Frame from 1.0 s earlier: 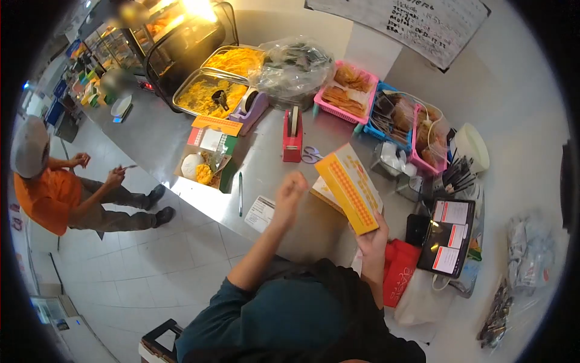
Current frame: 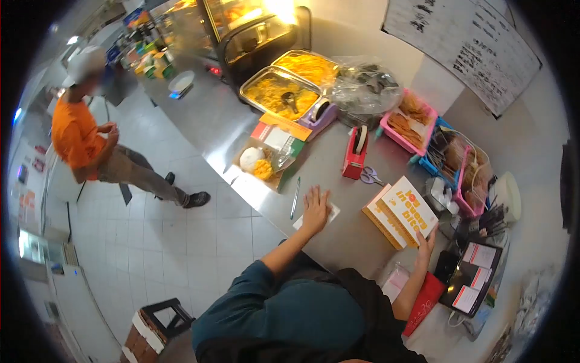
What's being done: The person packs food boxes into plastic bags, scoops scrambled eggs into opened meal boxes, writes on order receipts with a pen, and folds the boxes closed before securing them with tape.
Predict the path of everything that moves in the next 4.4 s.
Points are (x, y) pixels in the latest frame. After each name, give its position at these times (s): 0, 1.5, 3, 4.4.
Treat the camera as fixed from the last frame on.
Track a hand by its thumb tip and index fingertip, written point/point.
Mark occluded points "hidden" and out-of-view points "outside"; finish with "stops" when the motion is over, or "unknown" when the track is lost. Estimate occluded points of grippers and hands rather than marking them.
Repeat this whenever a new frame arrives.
white and yellow meal box: (268, 155) (268, 151) (260, 141) (264, 162)
white paper order receipt: (317, 216) (356, 210) stops
left hand: (329, 206)/(327, 192) (266, 127)/(256, 112) (237, 120)/(245, 106) (242, 166)/(242, 153)
right hand: (419, 232)/(435, 220) (295, 149)/(312, 137) (283, 148)/(304, 126) (285, 183)/(273, 169)

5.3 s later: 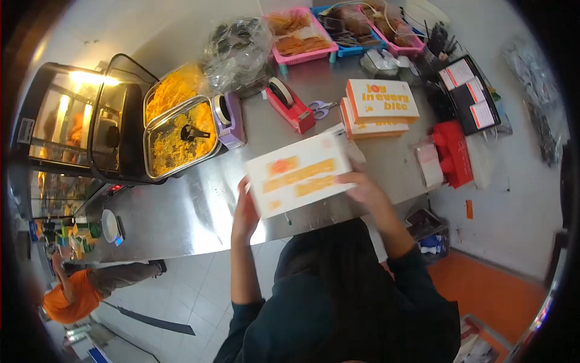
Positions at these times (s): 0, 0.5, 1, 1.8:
white and yellow meal box: (299, 174) (415, 87) (392, 73) (392, 80)
left hand: (247, 184)/(253, 172) (305, 121)/(305, 122) (297, 131)/(300, 132) (312, 123)/(312, 121)
right hand: (338, 179)/(330, 154) (450, 104)/(439, 94) (430, 84)/(415, 77) (429, 91)/(416, 84)

